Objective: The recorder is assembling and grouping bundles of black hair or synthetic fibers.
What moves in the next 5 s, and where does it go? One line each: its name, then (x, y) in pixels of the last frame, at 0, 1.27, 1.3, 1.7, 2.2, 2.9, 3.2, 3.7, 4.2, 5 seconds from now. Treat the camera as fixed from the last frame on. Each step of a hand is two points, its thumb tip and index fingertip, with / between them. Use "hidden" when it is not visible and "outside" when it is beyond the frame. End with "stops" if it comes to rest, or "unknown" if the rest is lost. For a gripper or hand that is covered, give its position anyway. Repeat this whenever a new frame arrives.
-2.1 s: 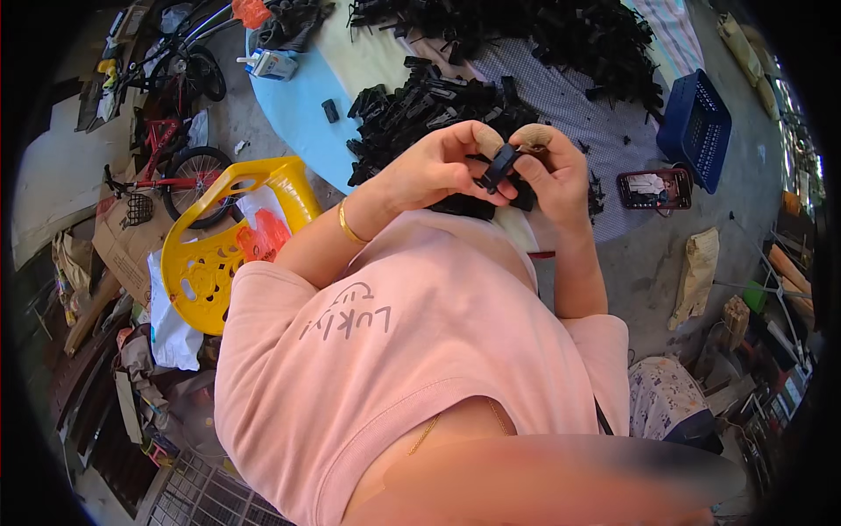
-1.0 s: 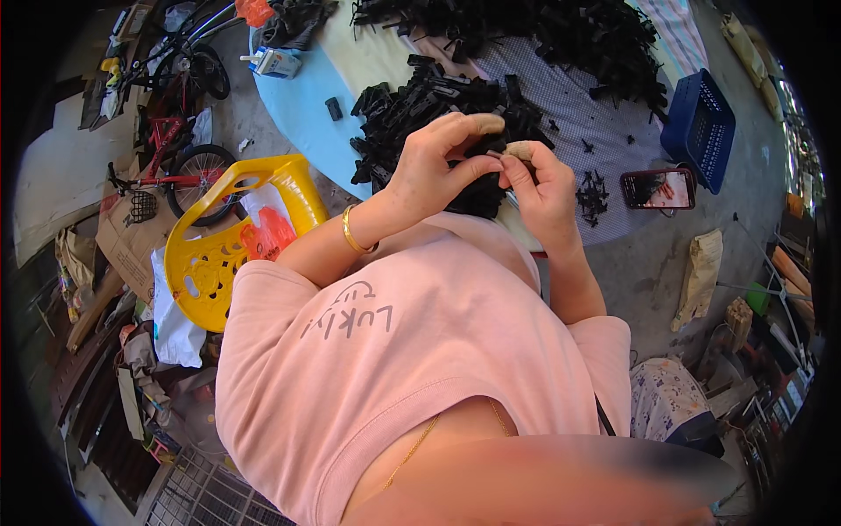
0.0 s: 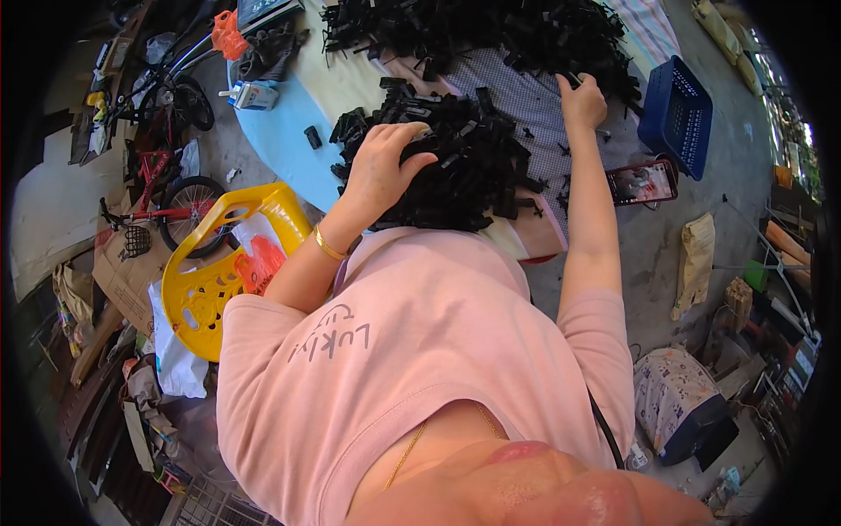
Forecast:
small trimming knife with pale blue handle: (574, 80) (472, 149) (472, 149) hidden hidden (469, 206) (535, 66) (525, 105) (511, 156) (492, 162)
black plastic part: hidden (457, 141) (457, 141) (438, 125) (459, 153) (441, 150) (510, 60) hidden hidden hidden
left hand: (427, 156)/(422, 128) (458, 156)/(455, 134) (457, 156)/(455, 136) (434, 123)/(444, 108) (463, 172)/(466, 130) (446, 161)/(442, 138) (391, 129)/(381, 100) (406, 116)/(399, 96) (470, 133)/(466, 71) (451, 123)/(451, 83)
right hand: (560, 75)/(580, 77) (471, 149)/(466, 157) (470, 150)/(465, 158) (473, 156)/(477, 148) (467, 154)/(470, 147) (457, 151)/(447, 154) (507, 68)/(518, 59) (523, 61)/(526, 60) (512, 128)/(513, 117) (496, 124)/(490, 108)

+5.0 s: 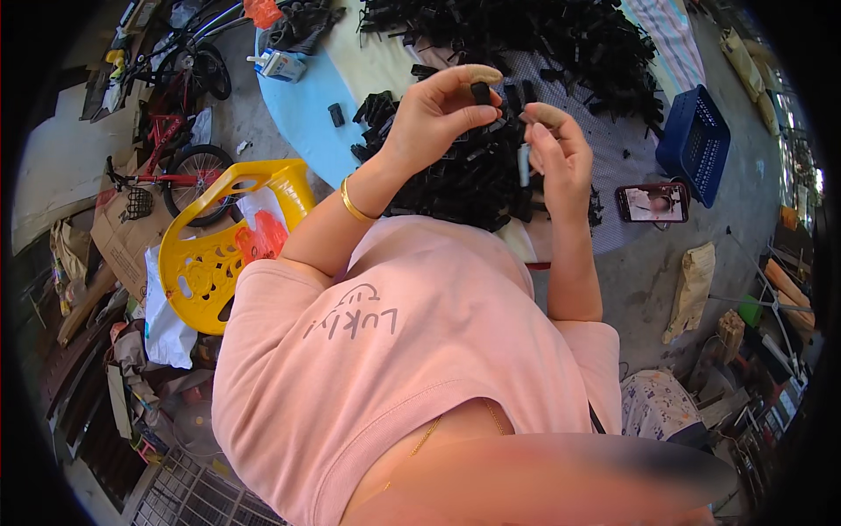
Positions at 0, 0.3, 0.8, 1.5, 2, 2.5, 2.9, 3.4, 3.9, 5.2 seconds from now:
small trimming knife with pale blue handle: (524, 160) (501, 123) hidden hidden (501, 155) (535, 183) (521, 169) (499, 149) (503, 187) hidden
black plastic part: (481, 96) (488, 111) (496, 129) (499, 177) (486, 144) (484, 137) (535, 89) hidden hidden hidden
black plastic part: hidden hidden hidden hidden hidden hidden (381, 98) (480, 152) (475, 125) (494, 185)
left hand: (492, 116)/(497, 77) (494, 128)/(501, 94) (497, 144)/(496, 102) (490, 189)/(492, 170) (490, 161)/(493, 131) (466, 138)/(467, 114) (382, 100)/(375, 88) (482, 139)/(505, 135) (484, 144)/(489, 109) (451, 205)/(500, 147)
right hand: (534, 124)/(529, 108) (510, 125)/(499, 118) (512, 134)/(506, 125) (506, 178)/(504, 158) (507, 154)/(502, 154) (507, 129)/(505, 126) (531, 93)/(548, 90) (500, 155)/(495, 129) (495, 137)/(483, 136) (504, 189)/(512, 172)

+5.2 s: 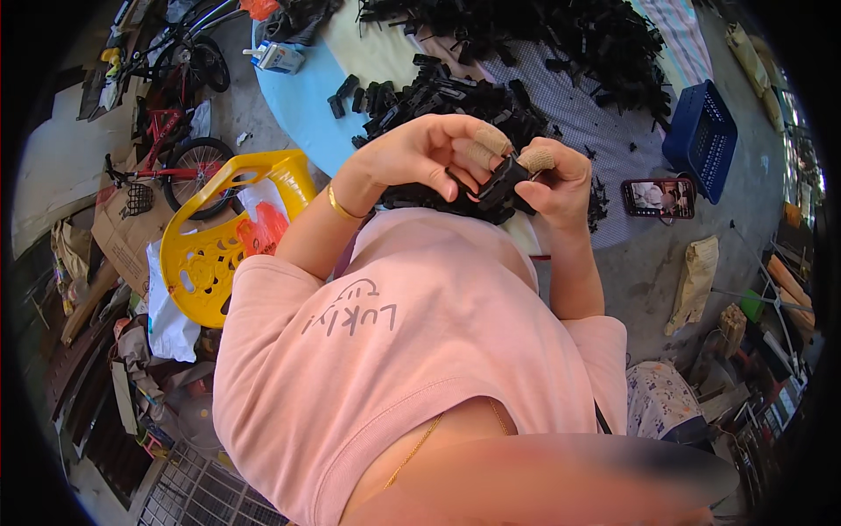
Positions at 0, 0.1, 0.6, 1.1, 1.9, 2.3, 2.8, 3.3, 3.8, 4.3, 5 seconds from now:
small trimming knife with pale blue handle: hidden hidden (509, 147) (508, 188) (554, 67) (534, 149) (497, 119) (513, 178) (530, 187) (524, 183) (503, 143)
black plastic part: (498, 181) (495, 181) (489, 133) (482, 137) (542, 56) hidden hidden hidden hidden hidden hidden
black plastic part: hidden hidden hidden hidden hidden (498, 90) (486, 109) (483, 120) (510, 166) (503, 149) (489, 131)
left hand: (454, 202)/(504, 142) (461, 190)/(496, 155) (491, 149)/(489, 132) (483, 147)/(487, 126) (448, 105)/(441, 56) (507, 123)/(515, 72) (494, 128)/(495, 95) (489, 132)/(493, 108) (480, 199)/(517, 113) (494, 163)/(497, 141) (494, 150)/(493, 119)
right hand: (509, 185)/(517, 168) (508, 183)/(514, 168) (514, 148)/(506, 140) (497, 144)/(490, 146) (538, 68)/(546, 58) (519, 104)/(512, 92) (504, 122)/(493, 120) (503, 133)/(492, 129) (529, 161)/(529, 142) (522, 141)/(514, 128) (511, 144)/(507, 141)

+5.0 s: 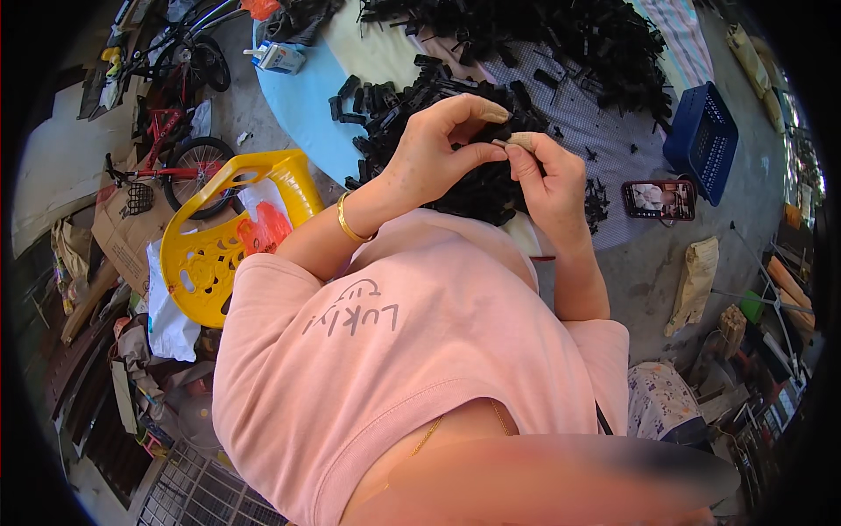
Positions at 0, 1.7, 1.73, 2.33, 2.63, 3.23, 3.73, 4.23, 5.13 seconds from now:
small trimming knife with pale blue handle: (505, 145) (506, 156) (508, 157) (491, 120) hidden hidden hidden (527, 152) (516, 160)
black plastic part: hidden (476, 104) (475, 104) (470, 116) (482, 127) (492, 153) (477, 121) (467, 113) hidden
left hand: (496, 152)/(495, 121) (487, 123)/(494, 84) (487, 125)/(495, 86) (479, 128)/(485, 95) (478, 143)/(501, 85) (485, 166)/(482, 155) (480, 135)/(483, 108) (460, 120)/(460, 96) (486, 112)/(510, 104)
right hand: (512, 146)/(509, 143) (496, 114)/(484, 112) (497, 115)/(484, 113) (495, 120)/(483, 121) (490, 135)/(492, 116) (499, 163)/(491, 144) (502, 127)/(496, 129) (486, 113)/(482, 112) (515, 125)/(508, 104)

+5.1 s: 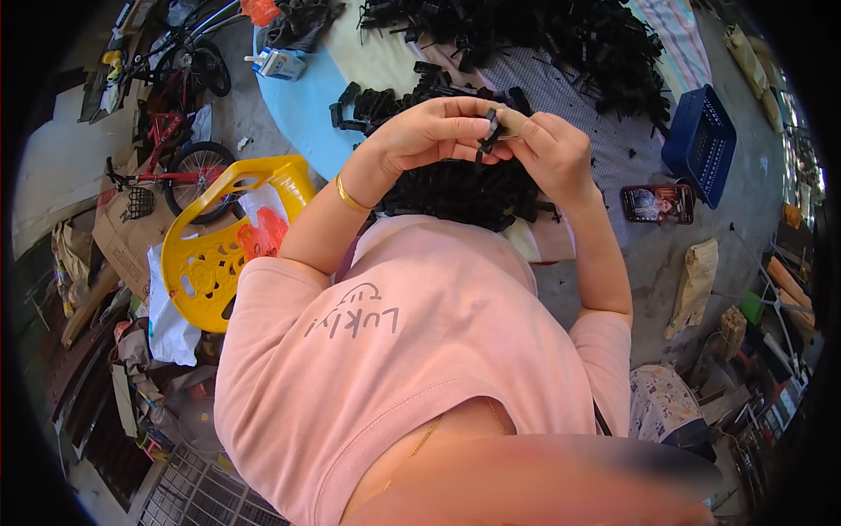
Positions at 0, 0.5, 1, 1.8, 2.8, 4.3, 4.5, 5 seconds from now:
small trimming knife with pale blue handle: (515, 169) (508, 175) hidden hidden (582, 99) (524, 177) (521, 186) (517, 187)
left hand: (486, 122)/(510, 114) (486, 137)/(485, 112) (482, 141)/(483, 124) (496, 171)/(508, 132) (442, 123)/(439, 89) (496, 141)/(487, 109) (494, 143)/(490, 116) (487, 133)/(487, 107)
right hand: (515, 134)/(508, 114) (498, 129)/(492, 132) (490, 138)/(485, 143) (494, 152)/(504, 142) (576, 102)/(582, 91) (519, 129)/(511, 130) (509, 134)/(503, 137) (510, 138)/(505, 140)

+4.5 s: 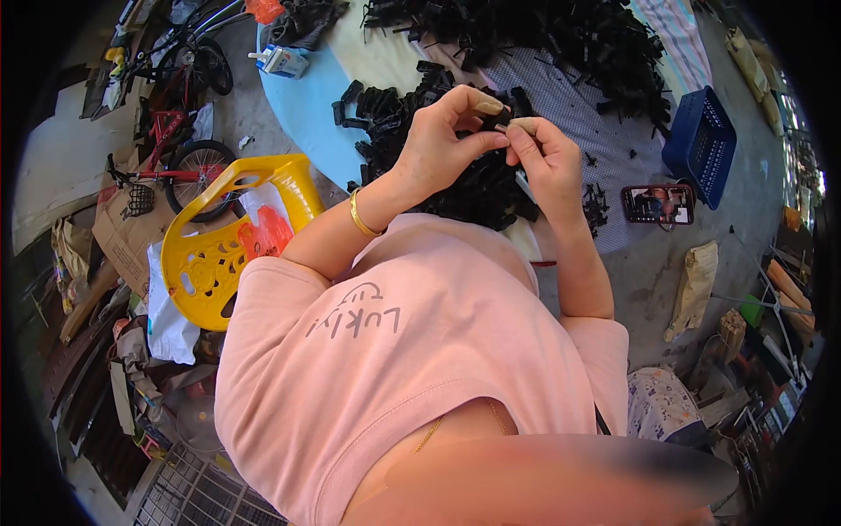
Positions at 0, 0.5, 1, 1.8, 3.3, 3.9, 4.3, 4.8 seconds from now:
small trimming knife with pale blue handle: (523, 181) (518, 182) (516, 185) (513, 190) hidden (507, 198) (512, 203) (515, 207)
black plastic part: (494, 121) (492, 108) (507, 153) (487, 141) hidden hidden hidden hidden
black plastic part: hidden hidden hidden hidden (499, 170) (500, 155) (500, 145) (496, 147)
left hand: (496, 138)/(492, 111) (489, 128)/(489, 103) (505, 158)/(520, 129) (494, 150)/(498, 130) (495, 158)/(524, 143) (501, 157)/(509, 119) (494, 166)/(515, 124) (499, 170)/(510, 132)
right hand: (511, 130)/(505, 133) (512, 133)/(506, 136) (505, 145)/(520, 134) (505, 145)/(495, 147) (528, 157)/(521, 138) (515, 146)/(503, 145) (516, 157)/(505, 160) (514, 160)/(503, 158)

